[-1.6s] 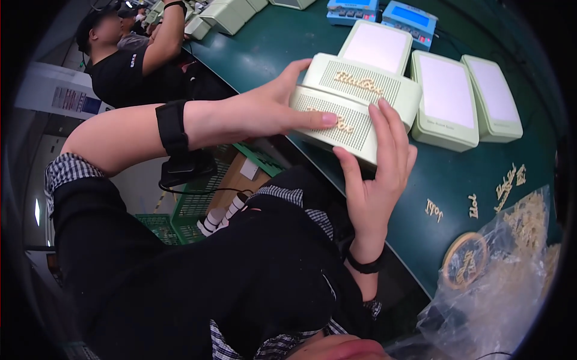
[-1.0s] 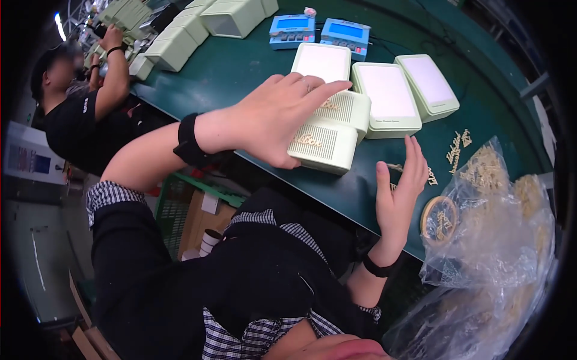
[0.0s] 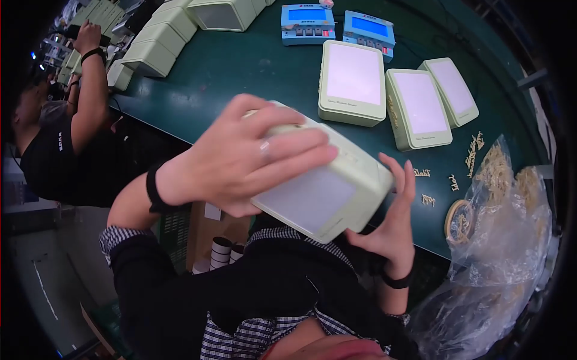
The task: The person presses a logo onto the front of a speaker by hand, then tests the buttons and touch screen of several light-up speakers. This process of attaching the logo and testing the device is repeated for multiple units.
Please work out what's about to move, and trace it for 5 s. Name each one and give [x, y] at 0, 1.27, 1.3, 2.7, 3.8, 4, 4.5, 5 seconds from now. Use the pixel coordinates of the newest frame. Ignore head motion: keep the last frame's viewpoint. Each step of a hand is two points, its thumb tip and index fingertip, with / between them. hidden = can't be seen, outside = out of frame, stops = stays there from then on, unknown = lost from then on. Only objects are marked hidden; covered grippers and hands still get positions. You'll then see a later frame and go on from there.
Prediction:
pale green light-up speaker: [316, 175] [263, 132] [263, 132] [268, 147] stops
pale green light-up speaker: hidden [358, 163] [357, 162] [361, 178] [357, 173] [356, 173] [357, 155] [355, 154]
pale green light-up speaker: [352, 80] [352, 80] [352, 80] [362, 86] [322, 29] [214, 64] [223, 98] [242, 108]
left hand: [280, 194]/[328, 151] [234, 151]/[269, 96] [234, 151]/[270, 95] [364, 117]/[332, 60] [304, 25]/[314, 32] [156, 106]/[217, 54] [204, 140]/[223, 72] [227, 150]/[243, 76]
right hand: [342, 226]/[394, 155] [369, 213]/[391, 139] [369, 213]/[390, 139] [357, 216]/[394, 155] unknown

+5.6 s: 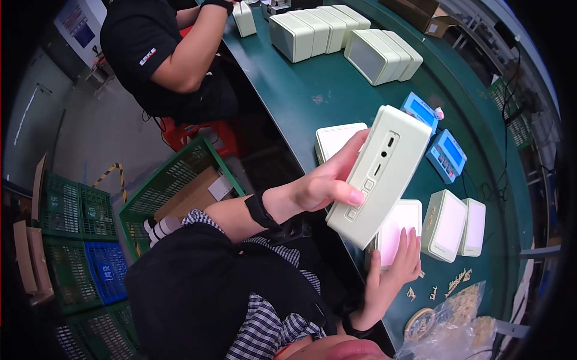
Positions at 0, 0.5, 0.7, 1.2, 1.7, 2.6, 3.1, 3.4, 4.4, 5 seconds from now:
pale green light-up speaker: [339, 146] [339, 146] [339, 146] [343, 168] [348, 184] [366, 155] [366, 143] stops
pale green light-up speaker: [397, 232] [397, 232] [397, 232] [397, 232] [402, 237] [409, 204] [415, 199] stops
pale green light-up speaker: [379, 176] [417, 238] [421, 256] [433, 285] [431, 296] [426, 294] [415, 297] [417, 314] [421, 296] [415, 299]
pale green light-up speaker: [445, 226] [445, 226] [445, 226] [445, 226] [445, 226] [445, 226] [445, 226] [445, 226] [434, 229] [424, 197]
left hand: [358, 201]/[382, 130] [382, 277]/[421, 190] [378, 246]/[410, 175] [328, 208]/[361, 178] [367, 273]/[400, 230] [363, 213]/[396, 185] [359, 245]/[404, 224] [416, 260]/[450, 226] [446, 244]/[448, 205] [420, 158]/[440, 175]
right hand: [373, 252]/[407, 231] [382, 286]/[406, 238] [400, 310]/[416, 260] [420, 325]/[435, 277] [423, 343]/[435, 293] [398, 335]/[430, 295] [418, 336]/[419, 296] [422, 330]/[433, 295] [427, 320]/[427, 278] [418, 329]/[429, 290]

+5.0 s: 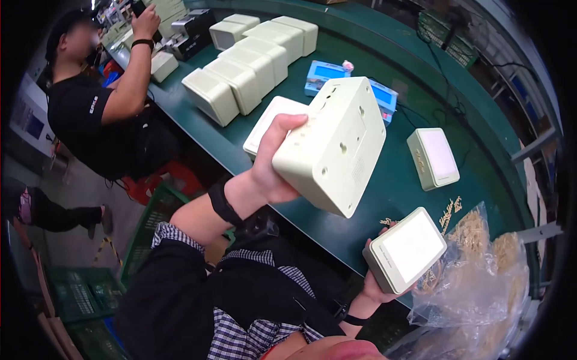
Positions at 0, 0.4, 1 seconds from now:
pale green light-up speaker: [332, 146] [293, 137] [271, 133]
left hand: [300, 113]/[347, 118] [277, 157]/[315, 121] [253, 158]/[296, 129]

